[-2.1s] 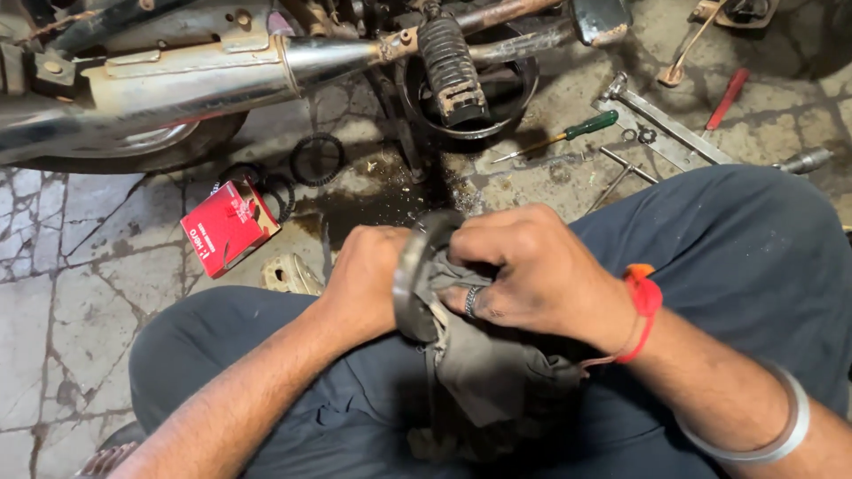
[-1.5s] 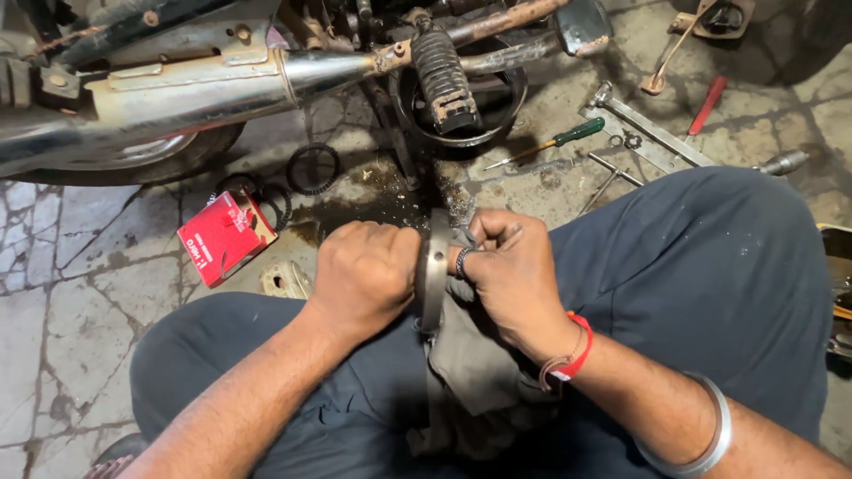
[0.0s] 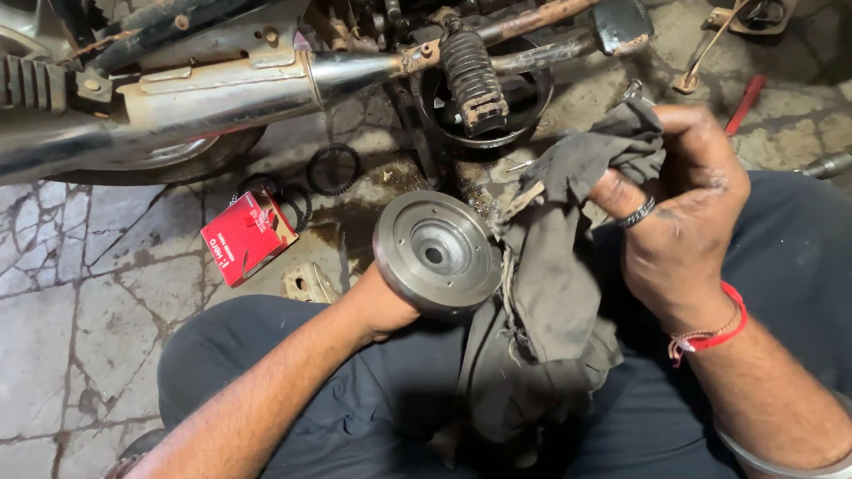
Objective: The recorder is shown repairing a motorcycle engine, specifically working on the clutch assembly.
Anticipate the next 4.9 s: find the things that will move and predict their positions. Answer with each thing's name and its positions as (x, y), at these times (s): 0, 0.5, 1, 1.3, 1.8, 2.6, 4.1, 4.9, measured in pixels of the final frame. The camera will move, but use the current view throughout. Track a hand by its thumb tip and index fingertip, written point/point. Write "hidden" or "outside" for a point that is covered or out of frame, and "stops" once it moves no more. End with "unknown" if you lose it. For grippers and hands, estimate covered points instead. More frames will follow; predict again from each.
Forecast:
round metal clutch rotor: (437, 253) (435, 252) (443, 270) (452, 287) (460, 293) (467, 302) (438, 273) (457, 310)
grey cloth rag: (552, 273) (533, 271) (532, 269) (504, 327) (513, 339) (530, 343) (502, 342) (503, 361)
left hand: (466, 293)/(475, 262) (463, 293)/(467, 276) (457, 321)/(473, 297) (487, 322)/(505, 286) (497, 320)/(493, 283) (492, 325)/(475, 294) (400, 250)/(396, 251) (421, 262)/(411, 265)
right hand: (589, 176)/(626, 142) (562, 166)/(594, 133) (544, 193)/(581, 132) (451, 288)/(449, 242) (483, 267)/(477, 230) (503, 307)/(499, 258) (520, 324)/(560, 278) (458, 318)/(447, 295)

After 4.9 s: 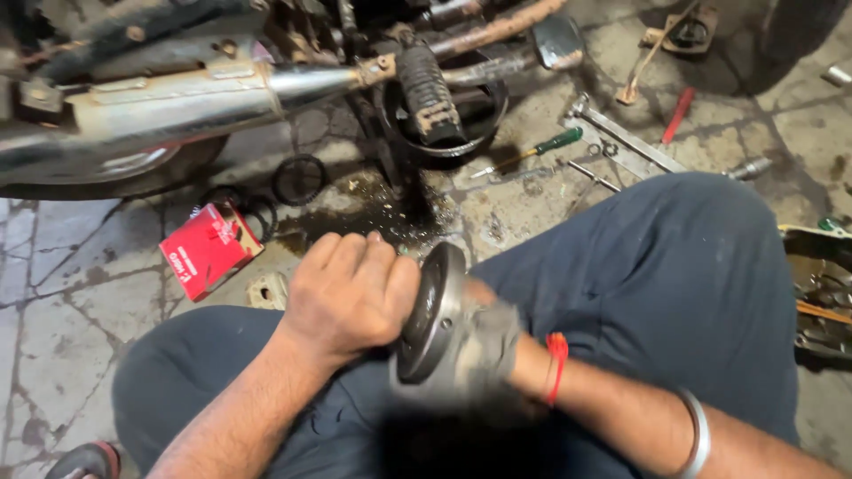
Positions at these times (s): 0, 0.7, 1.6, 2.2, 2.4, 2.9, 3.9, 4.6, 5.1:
round metal clutch rotor: (431, 313) (378, 293) (501, 31) (472, 10) (468, 3) outside outside outside outside
left hand: (396, 266)/(385, 269) (389, 304)/(351, 255) (435, 55)/(427, 19) (421, 3)/outside outside (412, 12)/outside outside outside outside
right hand: (433, 320)/(422, 298) (488, 346)/(486, 338) (535, 7)/outside outside outside outside outside outside outside

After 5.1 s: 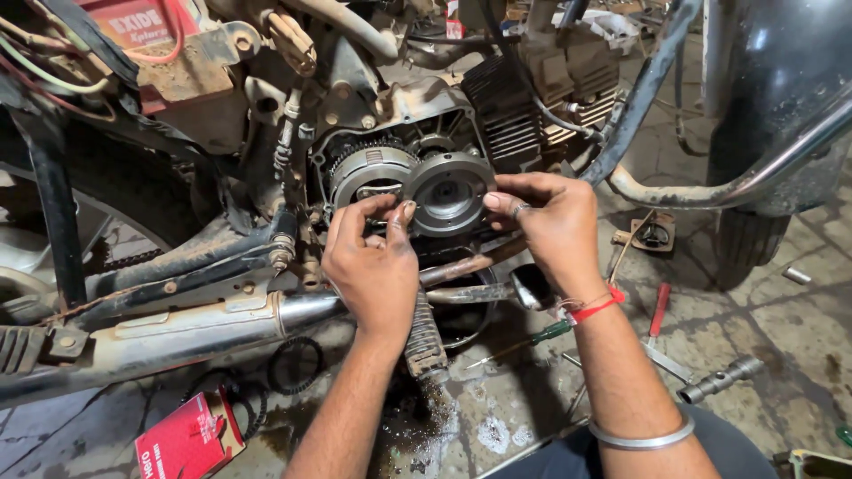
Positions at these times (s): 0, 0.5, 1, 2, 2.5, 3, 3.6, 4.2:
round metal clutch rotor: (449, 193) (449, 189) hidden hidden hidden (419, 171) stops
small metal washer: hidden hidden hidden (547, 299) (547, 299) (547, 299) (547, 299) (561, 286)
small slotted lock nut: hidden hidden hidden (587, 308) (587, 308) (575, 303) (562, 298) hidden
left hand: (398, 205)/(392, 201) (401, 210)/(392, 206) (564, 252)/(556, 254) (447, 263)/(440, 263) unknown
right hand: (489, 195)/(492, 181) (493, 183)/(496, 182) (620, 303)/(620, 294) outside outside outside (576, 304)/(572, 290) (576, 269)/(571, 269)

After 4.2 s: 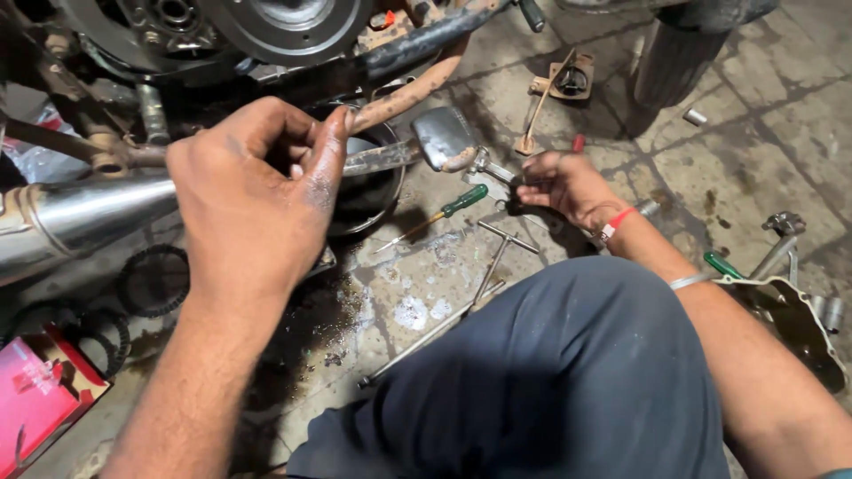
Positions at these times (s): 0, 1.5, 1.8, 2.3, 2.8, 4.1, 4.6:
small metal washer: (515, 190) hidden (279, 3) (276, 0) hidden hidden hidden
left hand: (337, 116)/(315, 140) (326, 129)/(315, 162) (314, 124)/(303, 165) (323, 125)/(304, 168) (328, 128)/(310, 170) (270, 109)/(266, 112) (262, 111)/(260, 106)
right hand: (534, 168)/(526, 168) (388, 28)/outside (278, 11)/outside outside (289, 14)/outside (249, 22)/outside (267, 78)/(256, 47)

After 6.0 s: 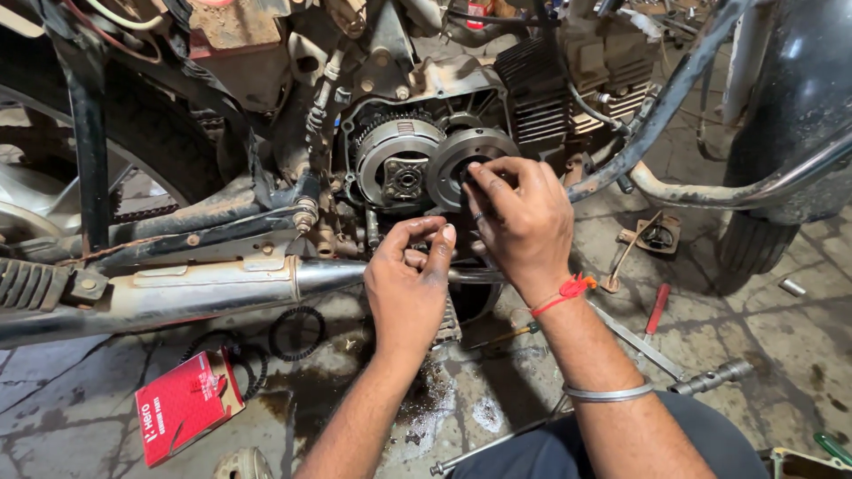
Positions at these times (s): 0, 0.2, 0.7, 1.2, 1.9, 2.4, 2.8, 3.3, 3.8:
left hand: (450, 231)/(442, 224) (451, 231)/(445, 227) (454, 234)/(447, 231) (453, 234)/(446, 231) (453, 234)/(447, 232) (454, 234)/(448, 232) (487, 224)/(461, 187) (500, 218)/(467, 175) (498, 218)/(465, 173)
right hand: (470, 187)/(475, 164) (474, 186)/(486, 164) (471, 189)/(486, 168) (465, 185)/(488, 176) (471, 187)/(485, 166) (469, 187)/(485, 169) (473, 189)/(488, 183) (478, 188)/(489, 164) (475, 192)/(489, 168)

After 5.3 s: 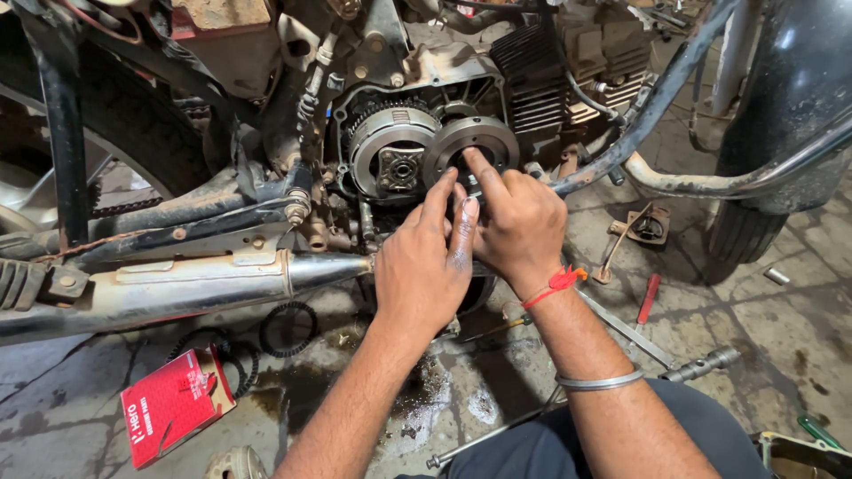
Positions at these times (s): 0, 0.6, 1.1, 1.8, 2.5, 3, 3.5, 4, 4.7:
small slotted lock nut: (463, 164) hidden hidden hidden hidden hidden (505, 171) stops
left hand: (473, 209)/(451, 173) (446, 199)/(443, 191) (436, 194)/(438, 204) unknown
right hand: (460, 189)/(473, 150) (468, 170)/(483, 153) (471, 161)/(481, 143) (484, 164)/(498, 137) unknown

